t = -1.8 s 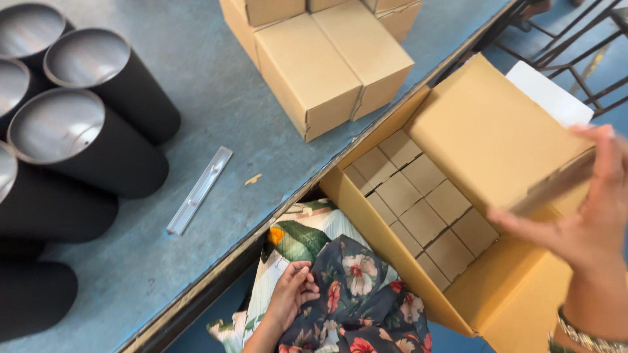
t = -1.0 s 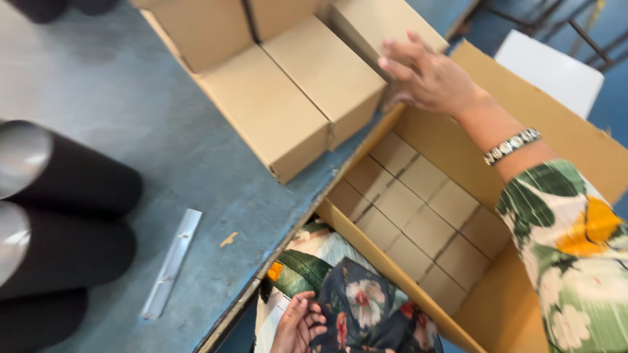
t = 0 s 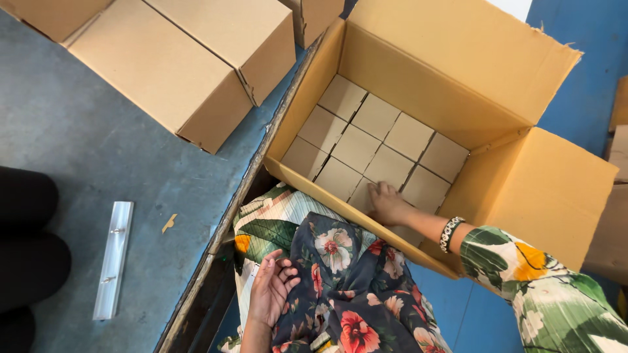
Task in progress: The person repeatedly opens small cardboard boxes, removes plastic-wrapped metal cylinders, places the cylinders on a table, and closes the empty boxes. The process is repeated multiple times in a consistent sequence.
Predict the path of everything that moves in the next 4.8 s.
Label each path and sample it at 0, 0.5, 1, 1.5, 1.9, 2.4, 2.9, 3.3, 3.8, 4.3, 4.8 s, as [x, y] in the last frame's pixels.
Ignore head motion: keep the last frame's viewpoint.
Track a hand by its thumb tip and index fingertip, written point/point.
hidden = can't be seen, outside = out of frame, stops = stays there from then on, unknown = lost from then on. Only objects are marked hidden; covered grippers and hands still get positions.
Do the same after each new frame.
small cardboard box: [368, 199] [375, 202] [401, 203] [366, 273] outside [340, 309] [339, 297] [319, 294] [332, 300] [344, 282] [347, 300]
left hand: [271, 256]/[282, 247] [271, 262]/[282, 250] [309, 280]/[297, 254] outside/[280, 319] outside/[364, 288] [319, 326]/[304, 271] [294, 319]/[306, 302] [263, 318]/[284, 323] [290, 313]/[282, 300] [306, 315]/[292, 280] [302, 295]/[295, 276]
right hand: [357, 215]/[362, 174] [357, 196]/[368, 189] [401, 185]/[404, 179] [399, 256]/[396, 250] outside outside/[293, 328] outside/[301, 324] outside/[296, 331] [378, 317]/[340, 262] [447, 256]/[411, 219] outside/[350, 287]

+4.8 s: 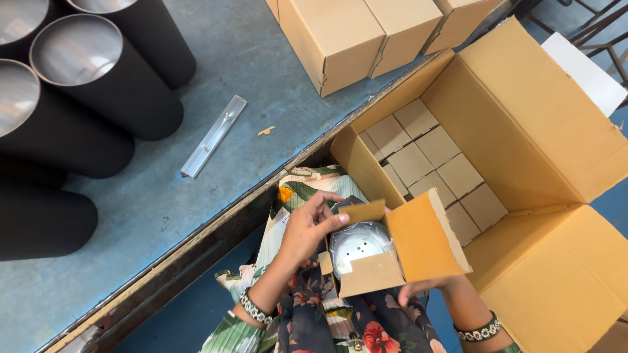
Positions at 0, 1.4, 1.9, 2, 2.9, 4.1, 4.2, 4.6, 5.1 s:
small cardboard box: [365, 255] [367, 255] [346, 247] [349, 250] [342, 248] [312, 253] [313, 249] [332, 225] [333, 229]
black metal cylinder: [359, 247] [362, 250] [343, 237] [348, 243] [344, 244] hidden hidden [216, 213] [80, 160]
clear plastic bag: [359, 245] [363, 246] [342, 233] [347, 240] [342, 244] hidden hidden [307, 224] [293, 219]
left hand: [343, 219]/[339, 207] [365, 322]/[389, 304] [367, 271]/[352, 266] [357, 269]/[341, 266] [339, 281]/[349, 238] [338, 265]/[338, 250] [336, 258]/[332, 242] [219, 260]/[197, 238] [125, 160]/[90, 137]
right hand: [397, 303]/[387, 229] [383, 282]/[386, 225] [367, 284]/[364, 246] [367, 286]/[363, 248] [368, 285]/[366, 211] [333, 287]/[331, 216] [336, 279]/[331, 211] [351, 254]/[353, 191] [351, 263]/[356, 193]

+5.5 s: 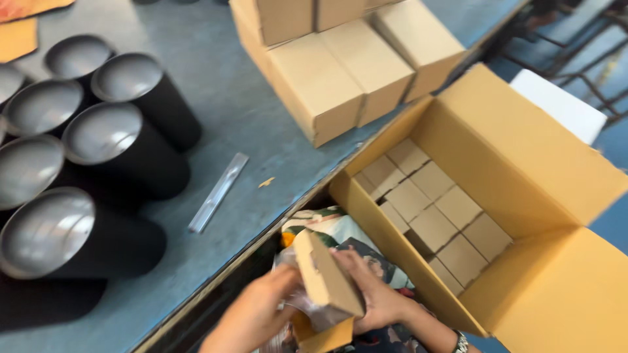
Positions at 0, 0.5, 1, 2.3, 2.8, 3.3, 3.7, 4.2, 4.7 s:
small cardboard box: [322, 294] [314, 296] [344, 270] [362, 289] [359, 289] [368, 288] [369, 291] [478, 95] outside
clear plastic bag: [306, 294] [322, 284] [340, 273] hidden hidden hidden hidden hidden hidden
left hand: [300, 307]/[310, 277] [351, 323]/[360, 302] [362, 323]/[310, 240] [340, 283]/[340, 282] [334, 274]/[344, 273] [355, 281]/[351, 263] [358, 283]/[347, 258] [315, 251]/[323, 248] [309, 238]/[320, 236]
right hand: [350, 333]/[335, 251] [331, 340]/[318, 247] [369, 293]/[360, 208] [365, 309]/[360, 277] [353, 318]/[329, 247] [364, 325]/[343, 243] [360, 335]/[334, 252] [474, 176]/[532, 112] [403, 65]/outside

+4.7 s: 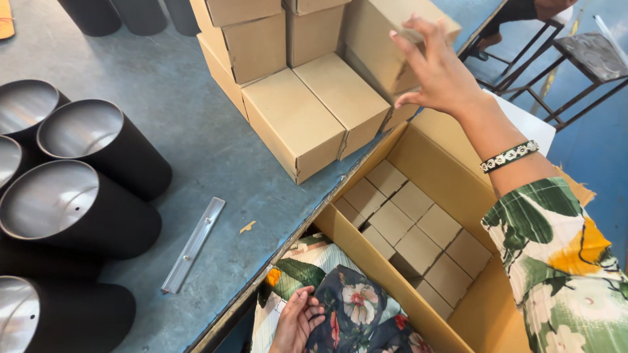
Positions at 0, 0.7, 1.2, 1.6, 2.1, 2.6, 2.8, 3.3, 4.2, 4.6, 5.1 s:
small cardboard box: [397, 44] [415, 97] [415, 97] [415, 97] [415, 97] [415, 97] [415, 97] hidden hidden hidden hidden
small cardboard box: [378, 242] [385, 250] [409, 265] [477, 291] [386, 346] [369, 342] outside outside outside outside outside
left hand: [303, 286]/[315, 281] [312, 297]/[321, 291] [331, 303]/[336, 297] outside/[357, 306] [353, 343]/[351, 312] [340, 328]/[341, 300] outside/[353, 315] [363, 352]/[361, 317] outside outside outside
right hand: [391, 110]/[384, 31] [389, 271]/[364, 241] [411, 279]/[380, 247] [501, 326]/[520, 246] outside/[389, 299] outside/[338, 310] outside/[356, 321] outside/[369, 342] outside outside outside

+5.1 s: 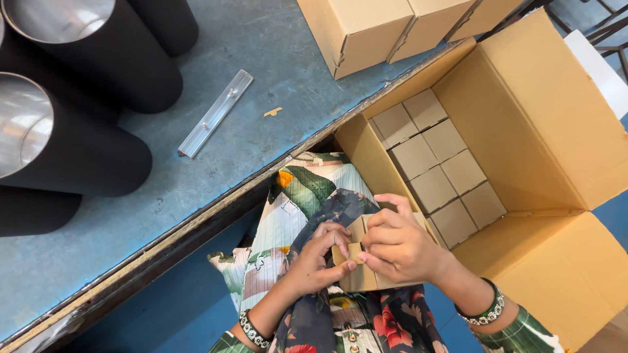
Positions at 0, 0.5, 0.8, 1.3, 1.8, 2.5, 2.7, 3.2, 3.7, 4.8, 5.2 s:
small cardboard box: [378, 255] [371, 253] [368, 238] [368, 243] [364, 247] [367, 249] [369, 232] [367, 247] [354, 241] [338, 252] [329, 249]
black metal cylinder: hidden hidden hidden hidden hidden [361, 239] [364, 222] [364, 242] [360, 238] [339, 249] [328, 244]
clear plastic bag: hidden hidden hidden hidden hidden [363, 237] [366, 219] [364, 238] [358, 233] [330, 248] [325, 244]
left hand: [353, 267]/[342, 256] [340, 263]/[330, 255] [331, 256]/[321, 249] [327, 270]/[317, 260] [329, 270]/[317, 248] [335, 208]/[336, 201] [362, 269]/[348, 242] [354, 313]/[372, 302] [347, 261]/[344, 254] [334, 253]/[350, 249] [350, 271]/[333, 263]
right hand: [361, 256]/[377, 254] [363, 295]/[355, 260] [472, 214]/[473, 197] [416, 257]/[434, 188] [386, 290]/[355, 198] [392, 294]/[379, 203] [383, 278]/[388, 191] [390, 283]/[376, 211] [386, 274]/[366, 203] [365, 283]/[352, 206] [355, 279]/[336, 209]

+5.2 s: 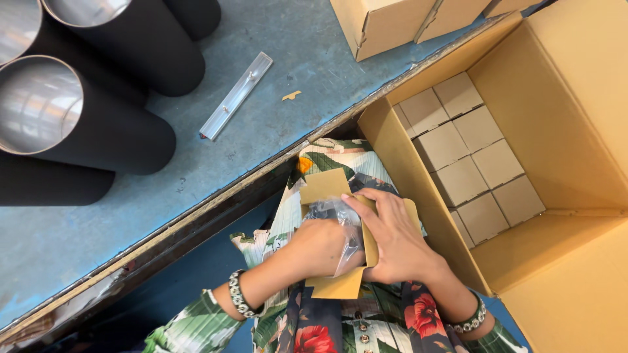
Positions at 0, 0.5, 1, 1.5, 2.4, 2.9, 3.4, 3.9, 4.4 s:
small cardboard box: [339, 235] [367, 232] [374, 225] [375, 217] [371, 214] [361, 226] [367, 225] [384, 204] [370, 180]
black metal cylinder: [339, 230] [324, 215] [145, 113] [177, 76] [183, 87] [176, 80] stops
clear plastic bag: [336, 230] [362, 228] [369, 223] [374, 219] [367, 213] [353, 232] [361, 230] [389, 212] [393, 166]
flat silver metal strip: [235, 96] [235, 96] [235, 96] [235, 96] [235, 96] [235, 96] [235, 96] [337, 82] outside
left hand: [359, 259]/[343, 250] [313, 269]/[303, 251] [185, 145]/[160, 146] [228, 114]/[215, 105] [218, 99]/[202, 92] outside unknown
right hand: [363, 268]/[347, 197] [376, 264]/[374, 204] [390, 255]/[395, 227] [391, 252]/[392, 220] [384, 250]/[387, 216] [378, 260]/[381, 230] [380, 261]/[389, 212] [380, 230]/[384, 198] [410, 178]/[411, 141]

